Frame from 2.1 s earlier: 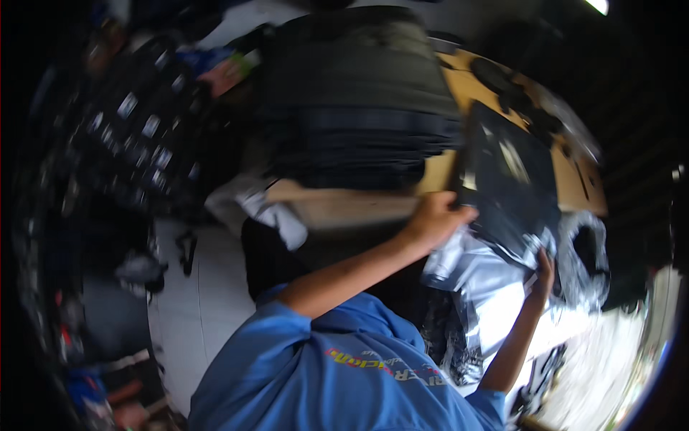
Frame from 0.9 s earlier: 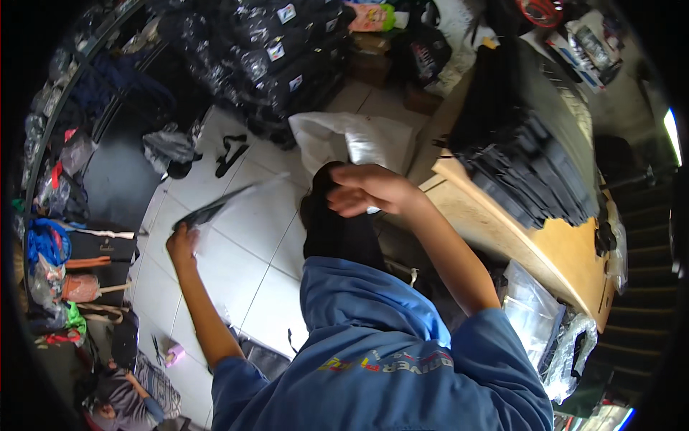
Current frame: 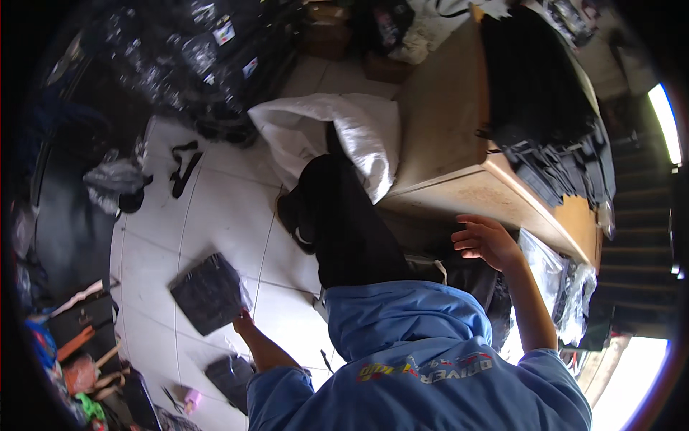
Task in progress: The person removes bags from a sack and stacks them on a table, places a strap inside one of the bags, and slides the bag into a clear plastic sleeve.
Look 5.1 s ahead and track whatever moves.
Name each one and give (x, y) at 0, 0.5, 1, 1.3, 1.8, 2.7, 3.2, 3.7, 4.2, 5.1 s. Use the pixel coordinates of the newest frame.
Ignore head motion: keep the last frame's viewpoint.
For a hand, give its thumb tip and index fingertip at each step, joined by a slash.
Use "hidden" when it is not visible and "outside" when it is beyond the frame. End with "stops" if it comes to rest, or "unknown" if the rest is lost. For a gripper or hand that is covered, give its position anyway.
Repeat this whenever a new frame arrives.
black bag wrapped in clear plastic: (210, 293) (259, 317) hidden hidden hidden hidden hidden hidden hidden hidden
black laptop bag with chevron panel: (565, 81) (565, 81) (584, 108) (606, 131) (574, 230) (581, 226) stops
black shoulder strap: hidden hidden (605, 201) (605, 201) (605, 201) (597, 173) (650, 193) (668, 214) hidden hidden
left hand: (247, 301)/(241, 307) (357, 117)/(351, 101) (544, 97)/(547, 83) (590, 112)/(600, 111) (584, 221)/(592, 223) (540, 248)/(551, 237) (562, 260)/(576, 254) unknown
right hand: (471, 221)/(460, 218) (602, 191)/(619, 175) (588, 164)/(599, 159) (616, 194)/(621, 190) (596, 267)/(600, 261) (593, 152)/(593, 154) unknown

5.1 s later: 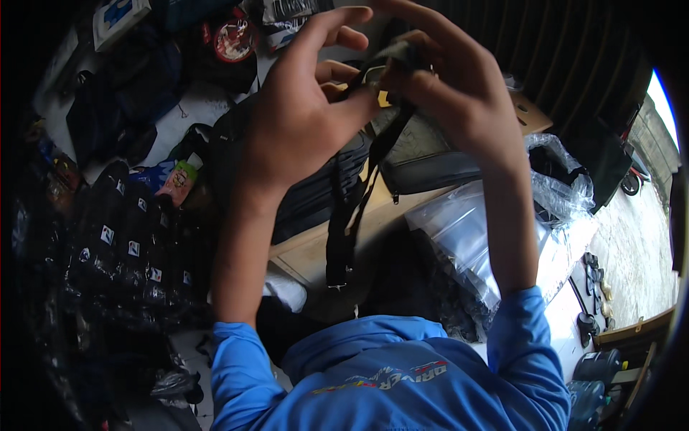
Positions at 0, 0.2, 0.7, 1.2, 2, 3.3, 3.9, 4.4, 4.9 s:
black laptop bag with chevron panel: (420, 145) (420, 145) (420, 145) (420, 145) (420, 145) (420, 145) (420, 145) (451, 133) (455, 136)
black shoulder strap: (382, 119) (385, 123) (383, 156) (420, 143) (411, 209) (454, 219) (500, 209) hidden hidden
left hand: (372, 83)/(371, 15) (356, 133)/(352, 64) (390, 150)/(386, 94) (430, 179)/(414, 122) (403, 205)/(421, 178) (455, 193)/(444, 195) (432, 174)/(436, 162) (441, 140)/(443, 133) (445, 148)/(446, 141)
right hand: (389, 68)/(379, 1) (400, 70)/(360, 22) (390, 112)/(381, 64) (430, 107)/(405, 57) (376, 246)/(401, 178) (449, 247)/(439, 249) (502, 214)/(483, 212) (426, 121)/(418, 119) (430, 135)/(433, 125)

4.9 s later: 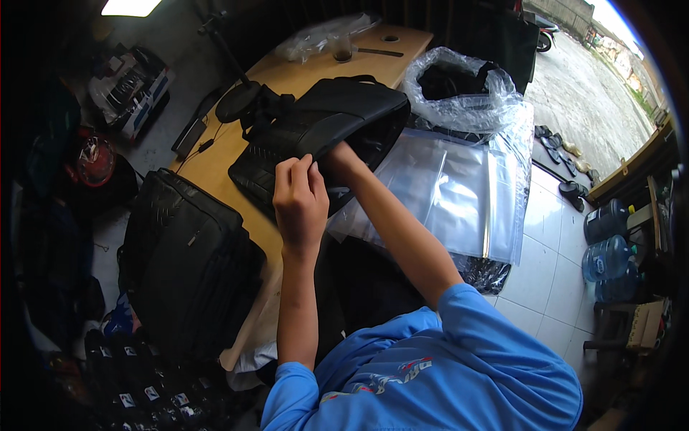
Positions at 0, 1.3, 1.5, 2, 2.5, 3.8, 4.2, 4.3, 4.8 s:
black laptop bag with chevron panel: (320, 135) (316, 153) (316, 156) (314, 154) (316, 163) (308, 141) stops
clear plastic sleeve: (441, 194) (441, 194) (441, 194) (441, 194) (420, 202) (403, 198) (356, 226) (350, 223) (319, 275)
left hand: (312, 163)/(308, 155) (390, 108)/(391, 109) (396, 105)/(396, 105) (403, 110)/(399, 106) (375, 158)/(377, 131) (350, 239)/(348, 226) (325, 267)/(272, 248) (337, 255)/(299, 232) (308, 253)/(305, 257)
right hand: (301, 141)/(299, 128) (411, 123)/(412, 119) (417, 122)/(418, 120) (400, 162)/(401, 157) (337, 224)/(342, 221) (434, 198)/(439, 190) (395, 129)/(391, 141) (403, 125)/(394, 140) (343, 266)/(353, 227)

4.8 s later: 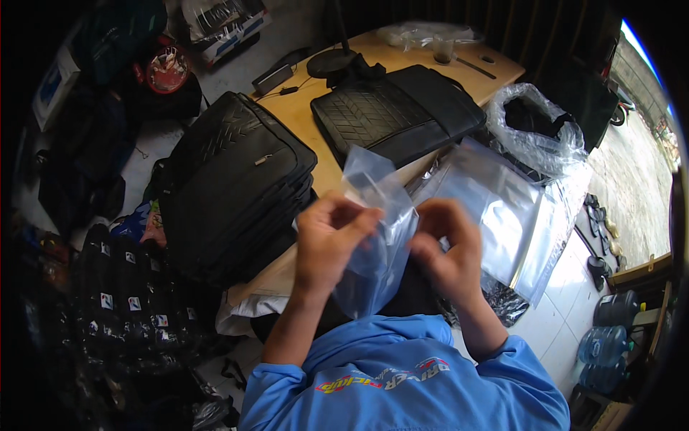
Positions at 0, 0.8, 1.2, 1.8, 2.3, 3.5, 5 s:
black laptop bag with chevron panel: (396, 116) (396, 116) (396, 116) (396, 116) (398, 126) (476, 143) (461, 189)
clear plastic sleeve: (375, 237) (387, 244) (382, 235) (390, 214) (283, 48) (340, 108) (349, 107)
left hand: (378, 210)/(372, 212) (369, 209)/(365, 196) (377, 164)/(374, 168) (341, 99)/(337, 92) outside (387, 65)/(386, 62) (407, 120)/(410, 114)
right hand: (407, 233)/(428, 201) (460, 208)/(448, 195) (427, 249)/(434, 204) (473, 113)/(479, 100) (450, 110)/(462, 104) (550, 156)/(542, 138) (536, 200)/(523, 199)

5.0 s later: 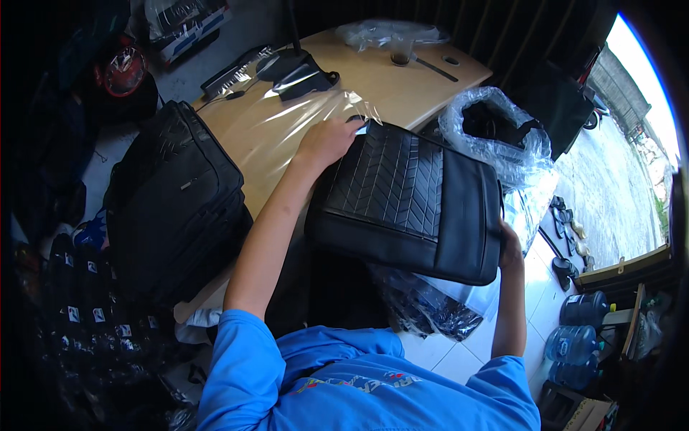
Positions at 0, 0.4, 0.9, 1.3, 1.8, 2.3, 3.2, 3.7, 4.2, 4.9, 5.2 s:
left hand: (353, 126)/(357, 119) (347, 125)/(354, 110) (318, 143)/(319, 131) (308, 170)/(316, 151) (293, 171)/(292, 163) (296, 190)/(294, 167) (279, 181)/(275, 172) (302, 198)/(303, 185) (299, 189)/(298, 175) (297, 162)/(297, 156) (300, 167)/(299, 157)
right hand: (494, 213)/(480, 211) (500, 234)/(486, 228) (502, 231)/(488, 229) (505, 229)/(493, 226) (493, 229)/(481, 226) (487, 236)/(474, 232) (461, 257)/(455, 246) (462, 263)/(462, 248) (465, 265)/(470, 247) (450, 259)/(438, 250) (449, 262)/(455, 246)

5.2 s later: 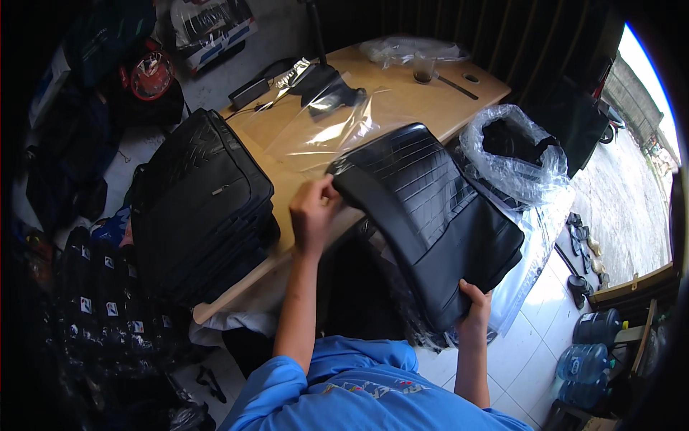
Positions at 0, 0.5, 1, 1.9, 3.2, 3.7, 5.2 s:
black laptop bag with chevron panel: (431, 221) (430, 219) (427, 214) (439, 206) (443, 199) (427, 211) (433, 200)
clear plastic sleeve: (328, 121) (331, 120) (330, 117) (334, 117) (313, 150) (310, 149) (332, 122)
left hand: (326, 182)/(326, 172) (318, 177)/(317, 173) (328, 152)/(334, 153) (349, 176)/(346, 176) (427, 98)/(413, 107) (425, 114)/(408, 122) (443, 124)/(440, 122)
right hand: (466, 278)/(472, 262) (467, 276)/(476, 262) (464, 271)/(470, 257) (486, 275)/(483, 252) (506, 226)/(496, 206) (501, 225)/(492, 214) (503, 216)/(499, 192)

